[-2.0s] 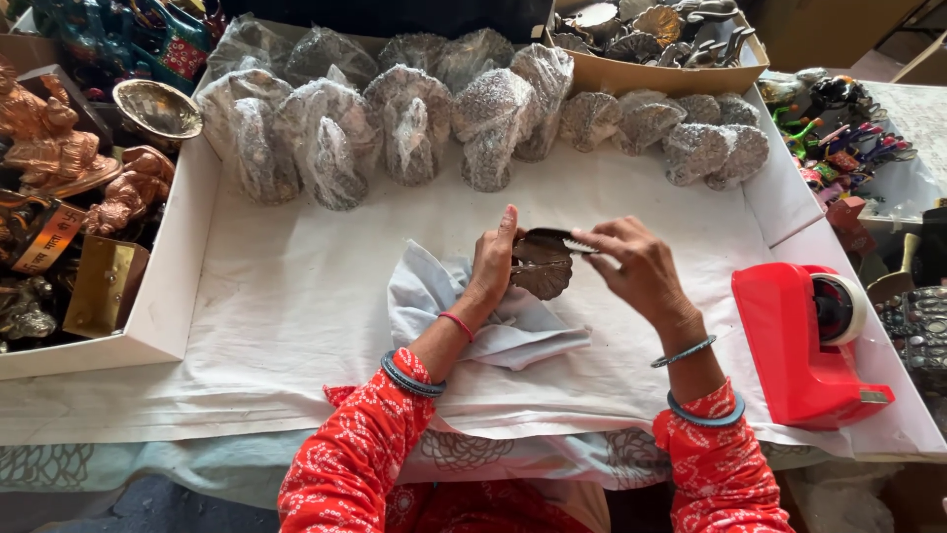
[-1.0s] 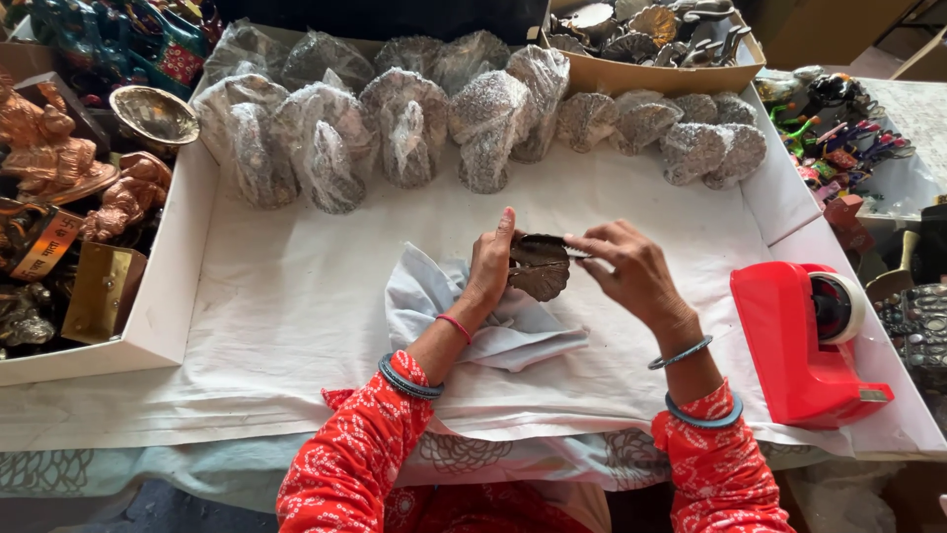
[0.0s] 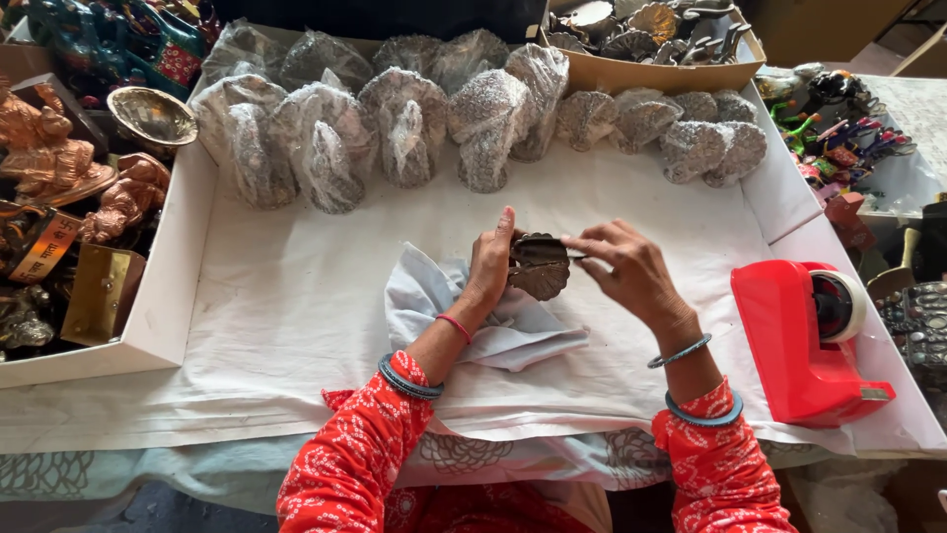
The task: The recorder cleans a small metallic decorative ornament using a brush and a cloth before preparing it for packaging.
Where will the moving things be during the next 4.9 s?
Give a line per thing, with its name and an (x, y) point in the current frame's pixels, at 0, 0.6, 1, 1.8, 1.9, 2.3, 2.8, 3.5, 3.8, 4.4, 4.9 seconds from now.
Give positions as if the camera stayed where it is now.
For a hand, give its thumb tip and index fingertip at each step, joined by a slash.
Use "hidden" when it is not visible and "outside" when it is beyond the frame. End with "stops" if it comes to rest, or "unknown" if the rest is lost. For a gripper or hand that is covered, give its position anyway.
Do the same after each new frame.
metal peacock ornament: (537, 268) (536, 266) (538, 266) (538, 270) (540, 274) (541, 274) (527, 257) (528, 262) (519, 250) stops
small black brush: (547, 252) (567, 238) (578, 233) (557, 246) (547, 255) (547, 256) (563, 238) (553, 241) (568, 245) (573, 244) (576, 239)
left hand: (506, 211)/(530, 243) (504, 210)/(528, 242) (507, 210)/(532, 243) (513, 212)/(534, 244) (515, 214)/(533, 246) (515, 214)/(532, 245) (488, 206)/(517, 232) (506, 211)/(516, 242) (479, 204)/(506, 227) (472, 202)/(500, 222) (482, 205)/(508, 224)
right hand: (579, 261)/(565, 238) (589, 253)/(577, 227) (600, 247)/(595, 220) (581, 256)/(575, 234) (573, 259)/(566, 238) (573, 261)/(566, 237) (580, 257)/(576, 229) (567, 264)/(568, 239) (581, 265)/(580, 245) (587, 266)/(586, 246) (590, 259)/(591, 236)

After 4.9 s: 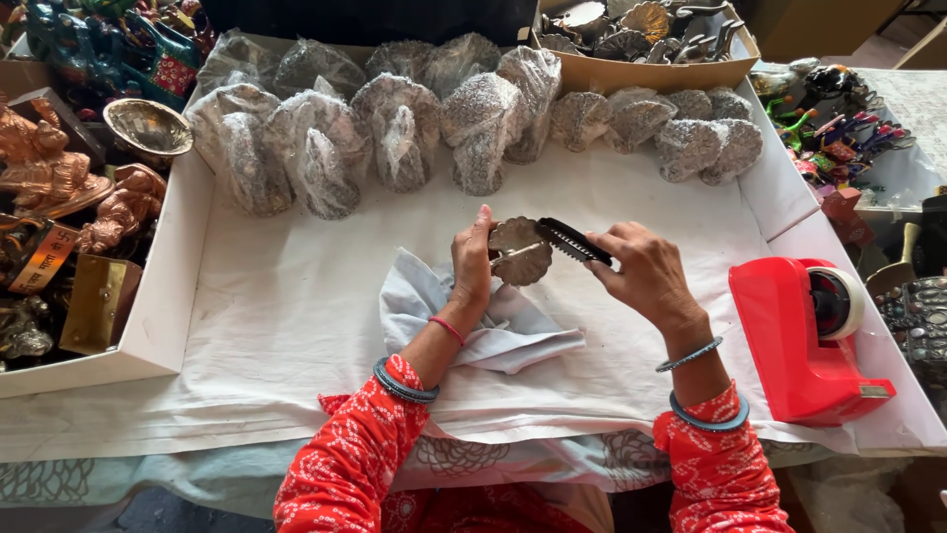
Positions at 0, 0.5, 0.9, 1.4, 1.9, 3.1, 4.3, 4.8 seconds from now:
metal peacock ornament: (518, 252) (515, 251) (508, 243) (510, 246) (513, 249) (513, 251) (509, 245) (531, 271)
small black brush: (574, 241) (568, 247) (561, 258) (561, 261) (566, 256) (565, 255) (568, 252) (557, 257)
left hand: (480, 210)/(507, 228) (476, 207)/(502, 229) (470, 208)/(490, 221) (479, 211)/(494, 227) (483, 211)/(494, 233) (482, 211)/(496, 231) (480, 211)/(496, 222) (493, 212)/(523, 249)
right hand: (588, 262)/(589, 239) (582, 265)/(582, 241) (576, 278)/(575, 256) (576, 279)/(571, 256) (581, 274)/(577, 251) (585, 271)/(575, 250) (582, 269)/(581, 244) (580, 271)/(572, 247)

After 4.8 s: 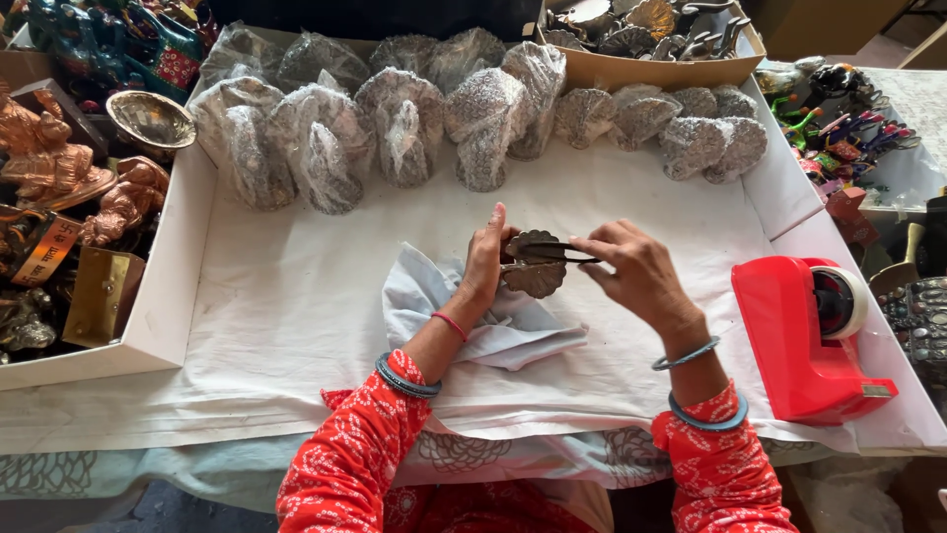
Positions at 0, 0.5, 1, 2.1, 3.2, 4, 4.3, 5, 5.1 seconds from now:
metal peacock ornament: (533, 266) (535, 279) (537, 278) (536, 273) (515, 244) (507, 232) stops
small black brush: (559, 253) (543, 261) (546, 265) (540, 261) (555, 247) (516, 274) (535, 269) (522, 271) (520, 271)
left hand: (496, 207)/(525, 244) (516, 219)/(531, 254) (515, 218)/(533, 252) (509, 214)/(528, 250) (471, 209)/(498, 226) (467, 209)/(490, 219) (464, 211)/(486, 210) (471, 212)/(491, 206) (467, 211)/(495, 208)
right hand: (583, 267)/(575, 242) (571, 270)/(559, 250) (576, 273)/(566, 252) (570, 269)/(562, 246) (554, 276)/(564, 239) (528, 306)/(528, 254) (541, 287)/(551, 240) (528, 289)/(532, 246) (527, 290)/(533, 246)

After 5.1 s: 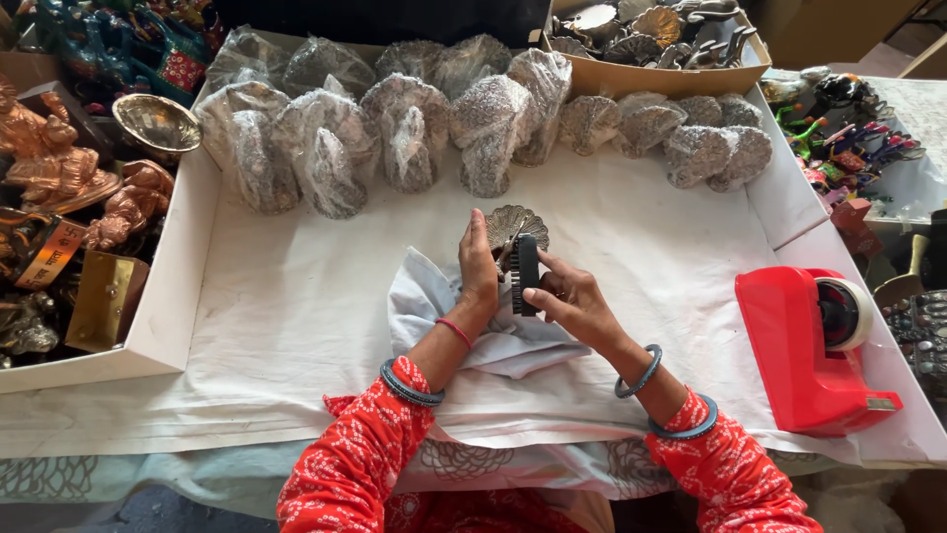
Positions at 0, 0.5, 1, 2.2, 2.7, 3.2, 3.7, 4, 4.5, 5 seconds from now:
metal peacock ornament: (512, 235) (507, 236) (511, 239) (519, 251) (519, 247) (516, 250) (519, 252) (521, 256) (523, 250) (524, 243)
small black brush: (524, 274) (534, 268) (526, 278) (552, 259) (531, 272) (538, 268) (538, 268) (547, 261) (530, 273) (540, 275)
left hand: (471, 213)/(499, 210) (469, 215)/(497, 215) (470, 216)/(486, 211) (486, 213)/(510, 234) (478, 215)/(499, 226) (481, 214)/(503, 229) (482, 215)/(505, 230) (490, 216)/(511, 233) (489, 217)/(509, 234) (493, 219)/(504, 225)
right hand: (530, 293)/(537, 249) (539, 296)/(537, 241) (539, 304)/(523, 253) (553, 286)/(554, 236) (545, 296)/(540, 249) (547, 294)/(544, 249) (548, 293)/(545, 254) (553, 286)/(554, 246) (543, 293)/(541, 253) (553, 296)/(550, 254)

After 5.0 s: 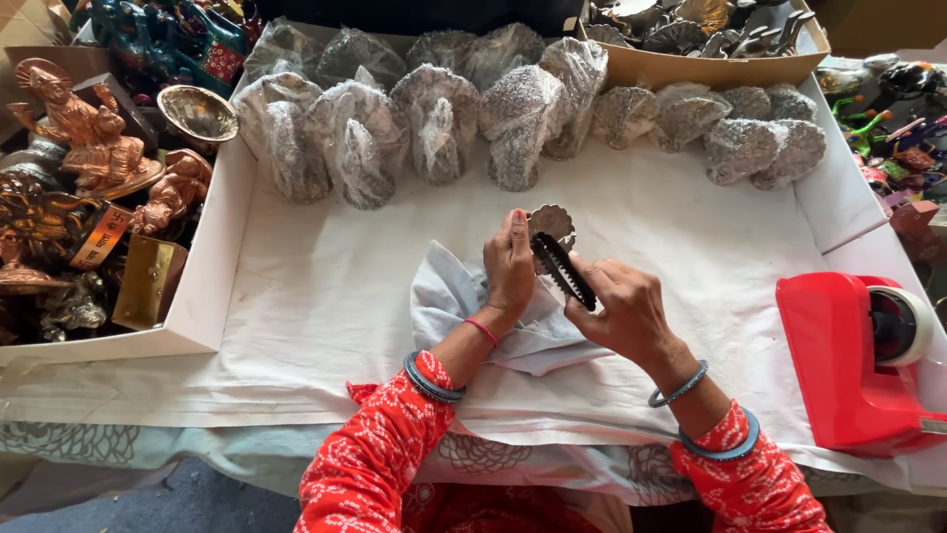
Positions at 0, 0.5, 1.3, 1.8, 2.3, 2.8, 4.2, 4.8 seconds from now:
metal peacock ornament: (549, 237) (547, 238) (531, 242) (530, 235) (531, 235) (529, 231) (535, 231) (540, 233)
left hand: (517, 212)/(530, 218) (517, 212)/(531, 220) (488, 207)/(520, 217) (492, 207)/(526, 215) (494, 208)/(524, 215) (498, 206)/(530, 212) (502, 209)/(526, 210) (517, 207)/(537, 222)
right hand: (575, 293)/(574, 250) (577, 286)/(577, 245) (576, 277)/(583, 242) (573, 274)/(561, 250) (568, 278)/(567, 245) (563, 277)/(568, 242) (555, 294)/(565, 248) (576, 274)/(580, 238)

